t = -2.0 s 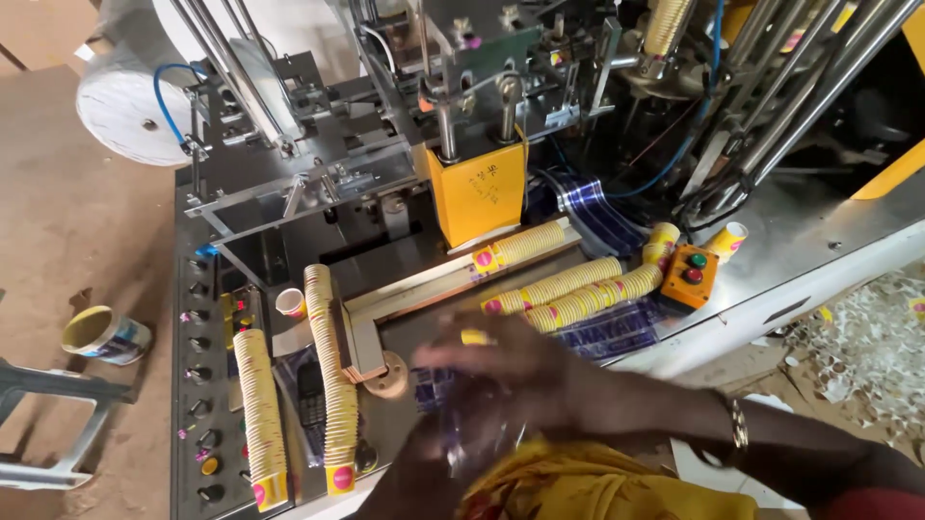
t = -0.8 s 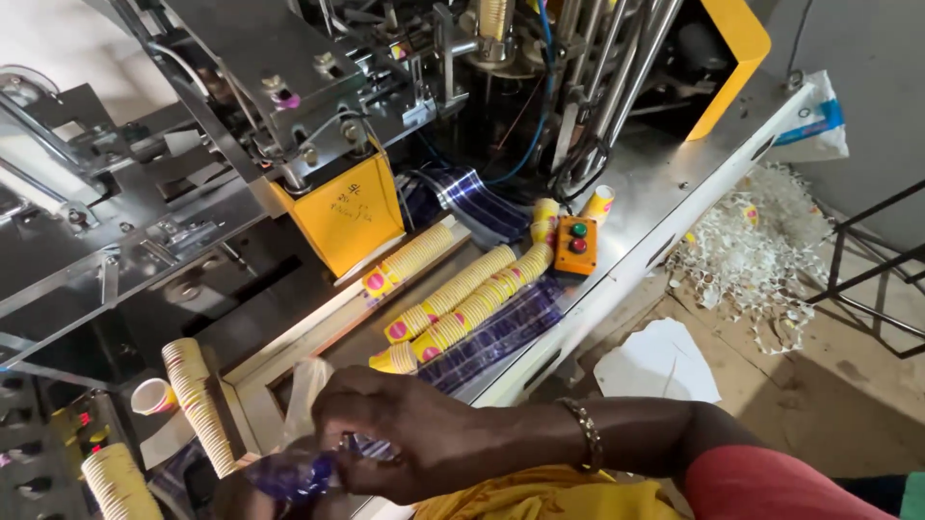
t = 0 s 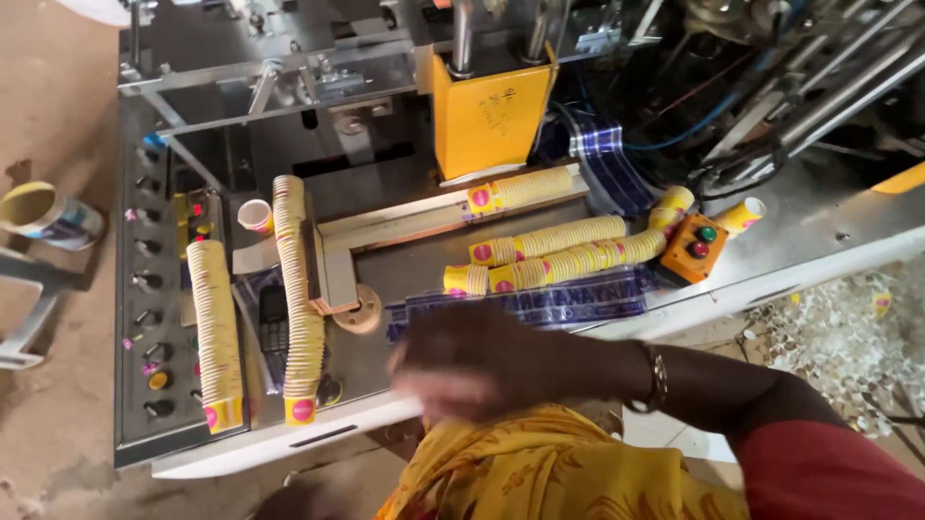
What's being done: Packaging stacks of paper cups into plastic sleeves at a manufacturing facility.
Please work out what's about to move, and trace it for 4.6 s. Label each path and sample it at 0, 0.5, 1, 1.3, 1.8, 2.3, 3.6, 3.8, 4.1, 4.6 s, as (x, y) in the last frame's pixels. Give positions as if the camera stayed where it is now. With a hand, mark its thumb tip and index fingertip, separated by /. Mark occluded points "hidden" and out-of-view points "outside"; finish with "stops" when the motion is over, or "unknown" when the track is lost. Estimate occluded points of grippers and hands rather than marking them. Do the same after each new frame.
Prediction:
stack of yellow paper cups: (520, 191) (545, 201) (434, 224) stops
stack of yellow paper cups: (549, 240) (549, 240) (559, 245) (571, 237) (570, 229) (508, 210) (549, 191) stops
long stack of yellow paper cups: (581, 260) (581, 260) (581, 260) (581, 260) (581, 260) (581, 260) (581, 260) (581, 260) (615, 256) (603, 218)
right hand: (417, 401)/(424, 386) (595, 192)/(597, 174) (603, 214)/(611, 190) (638, 204)/(645, 192) (631, 216)/(634, 200) (569, 210)/(569, 200) (629, 217)/(622, 191) (710, 225)/(702, 187) (690, 222)/(689, 176) (658, 210)/(660, 185)

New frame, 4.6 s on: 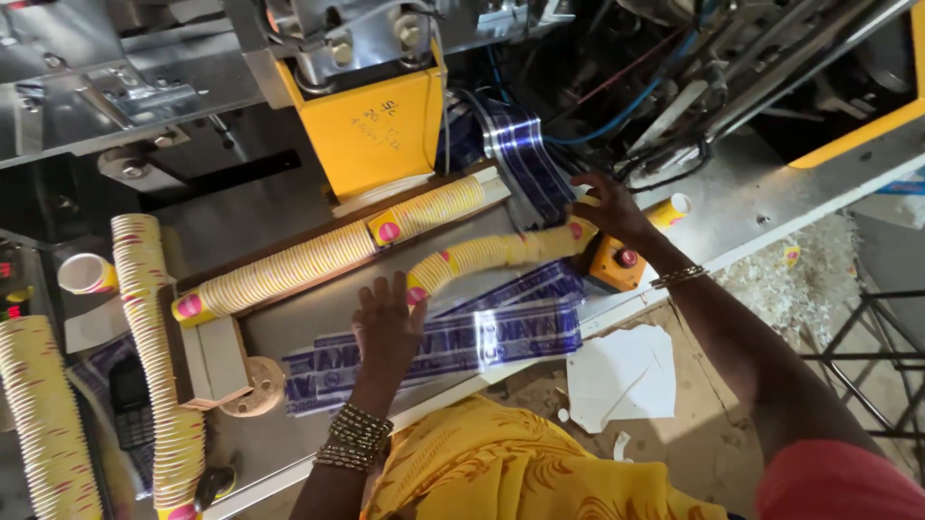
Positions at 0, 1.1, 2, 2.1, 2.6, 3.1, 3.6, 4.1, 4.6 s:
long stack of yellow paper cups: (499, 251) (396, 293) (405, 433) stops
short stack of yellow paper cups: hidden (311, 330) (289, 326) stops
blue printed plastic sleeve: hidden hidden (451, 329) (455, 334) (451, 340) (487, 310) (467, 339) (473, 346) (438, 369)
bunch of blue printed plastic sleeves: (448, 344) (448, 344) (452, 353) (456, 356) (453, 359) (490, 371) stops
left hand: (424, 304)/(400, 274) (336, 349)/(302, 306) (360, 388)/(340, 373) (354, 389)/(341, 376) (367, 389)/(332, 369) (478, 345)/(461, 301) (486, 285)/(487, 284) (463, 282)/(463, 277) (442, 333)/(427, 327)
right hand: (568, 215)/(570, 184) (501, 248)/(503, 226) (546, 297)/(542, 287) (546, 292)/(547, 285) (542, 301)/(544, 287) (528, 295)/(530, 274) (529, 285)/(536, 294) (520, 286)/(524, 295) (440, 327)/(464, 312)

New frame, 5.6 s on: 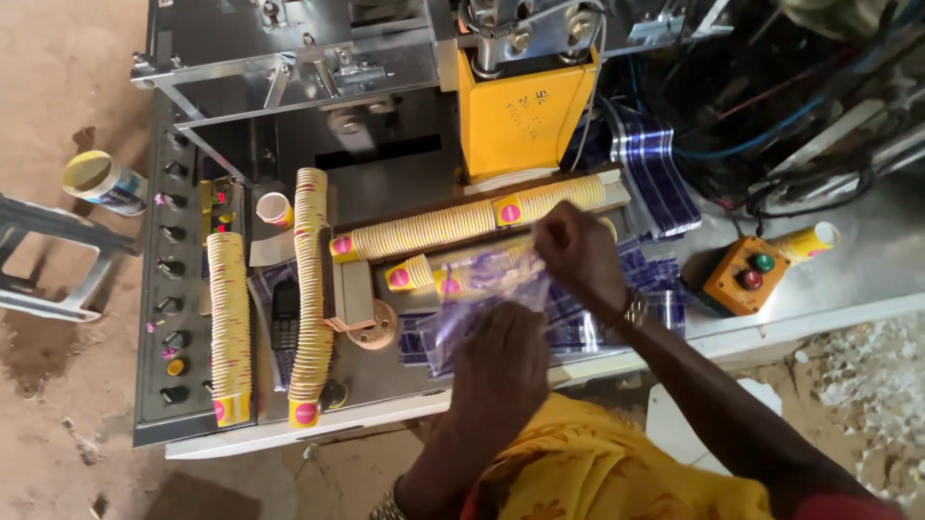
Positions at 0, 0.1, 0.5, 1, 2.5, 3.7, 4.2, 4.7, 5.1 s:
stack of yellow paper cups: (413, 234) (413, 234) (413, 234) (415, 232) (458, 407) (404, 302) (365, 284) stops
blue printed plastic sleeve: (484, 296) (479, 283) (488, 328) (418, 303) (446, 357) (412, 338) (385, 317) (376, 318) (376, 319)
left hand: (502, 323)/(507, 308) (513, 322)/(516, 318) (462, 322)/(458, 296) (350, 247)/(348, 232) (501, 514)/(533, 480) (382, 311)/(379, 276) (366, 310)/(360, 280) (358, 313)/(355, 286) (358, 314)/(355, 280)
right hand: (534, 245)/(541, 241) (512, 295)/(514, 261) (485, 315)/(495, 314) (484, 237)/(475, 200) (632, 357)/(617, 350) (470, 200)/(474, 186) outside (407, 14)/(408, 7) outside

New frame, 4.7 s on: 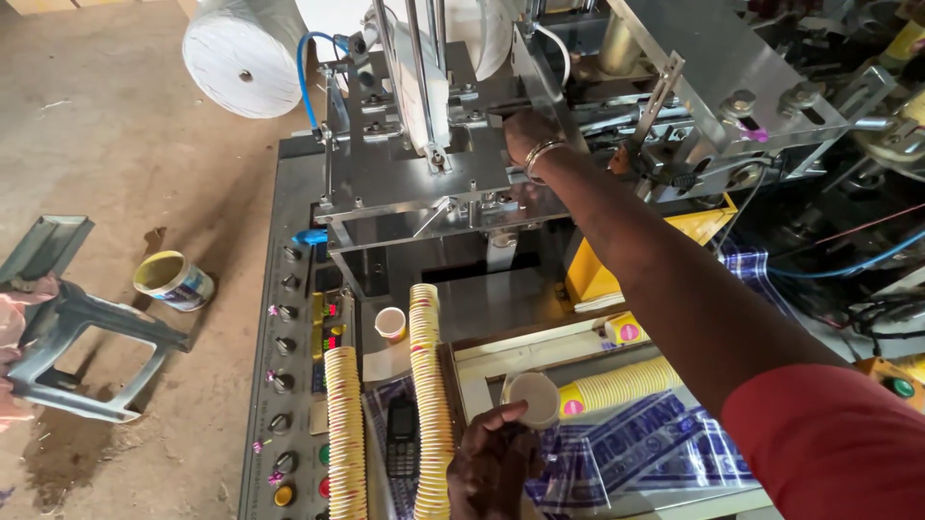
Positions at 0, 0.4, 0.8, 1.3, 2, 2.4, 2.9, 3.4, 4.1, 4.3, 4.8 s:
stack of yellow paper cups: (532, 413) (533, 413) (540, 459) (521, 409) (521, 432) (513, 434) (525, 439) (533, 457) (606, 466) (684, 480) outside
blue printed plastic sleeve: (549, 451) (547, 451) (547, 469) (537, 436) (536, 453) (531, 450) (544, 461) (551, 479) (624, 501) (691, 511) outside
curved white paper cup blank: hidden (520, 152) (538, 361) (534, 279) (534, 279) (534, 279) (534, 279) (518, 288) (514, 297) stops
left hand: (525, 443)/(521, 412) (523, 444)/(518, 405) (522, 403)/(539, 401) (487, 387)/(502, 390) (491, 431)/(506, 422) (486, 452)/(503, 434) (502, 451)/(518, 440) (515, 489)/(508, 470) (579, 488)/(566, 464) (656, 491)/(651, 456) outside/(835, 503)
right hand: (516, 138)/(515, 131) (518, 116)/(525, 119) (547, 416)/(545, 400) (859, 399)/(882, 382) (546, 186)/(527, 166) (455, 65)/(449, 98) (432, 56)/(437, 59) (514, 305)/(514, 291) (633, 474)/(591, 411) outside/(684, 487) (840, 495)/(808, 472)

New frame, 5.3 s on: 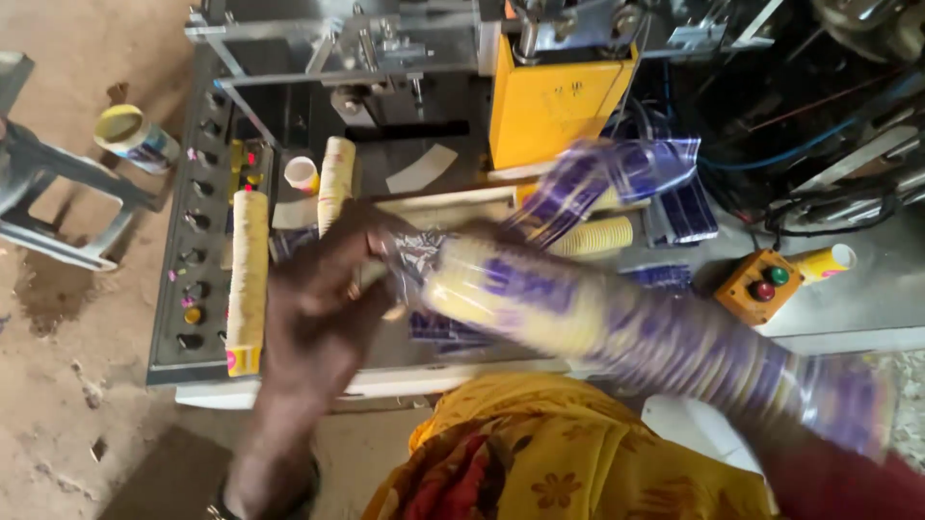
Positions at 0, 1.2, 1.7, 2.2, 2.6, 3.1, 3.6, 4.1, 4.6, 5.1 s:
stack of yellow paper cups: (636, 332) (450, 289) hidden hidden hidden hidden hidden hidden hidden hidden
stack of yellow paper cups: (567, 191) (567, 191) (567, 191) (567, 191) (567, 191) (567, 191) (567, 191) (567, 191) (567, 191) (455, 200)
blue printed plastic sleeve: (636, 332) (447, 293) hidden hidden hidden hidden hidden hidden hidden hidden
long stack of yellow paper cups: outside outside outside outside outside outside outside (720, 47) (639, 187) (589, 181)
left hand: (402, 286)/(413, 274) (444, 323)/(439, 322) unknown
right hand: (436, 288)/(410, 266) (469, 323)/(477, 304) (498, 308)/(490, 294) (658, 201)/(662, 178) (680, 263)/(683, 232) unknown

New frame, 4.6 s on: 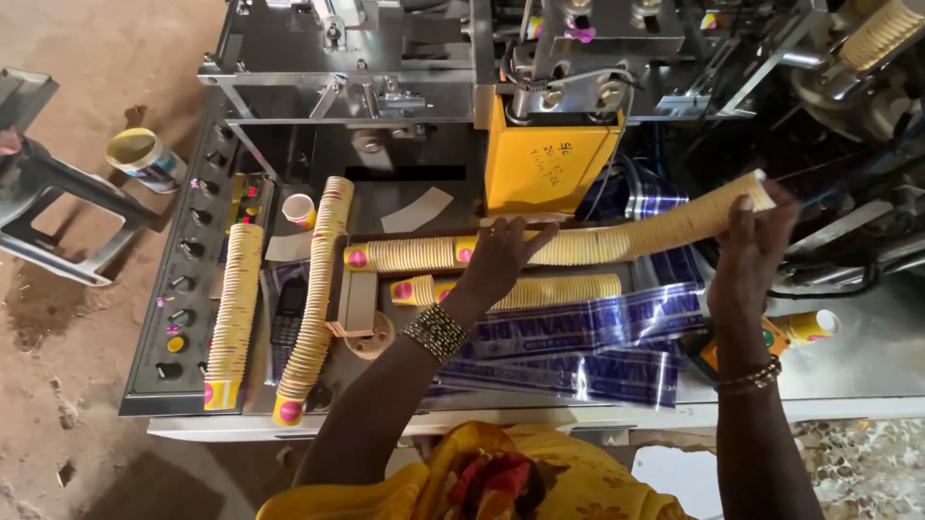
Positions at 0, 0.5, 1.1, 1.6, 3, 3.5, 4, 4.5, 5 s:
stack of yellow paper cups: (402, 254) (445, 235) (409, 243) stops
blue printed plastic sleeve: (578, 325) (578, 325) (578, 325) (554, 320) (538, 331) (566, 321) (509, 353) (529, 347) (519, 363)
long stack of yellow paper cups: (622, 241) (576, 230) (588, 234) (603, 232) stops
left hand: (515, 248)/(555, 218) (416, 252)/(399, 228) (487, 372)/(480, 357) (487, 335)/(480, 314) (448, 335)/(450, 329) unknown
right hand: (746, 199)/(765, 183) (633, 233)/(661, 213) (510, 252)/(504, 238) (633, 310)/(634, 280) (554, 309)/(538, 259) (517, 323)/(501, 303) (522, 289)/(510, 276) (526, 315)/(521, 303) (526, 337)/(520, 321)

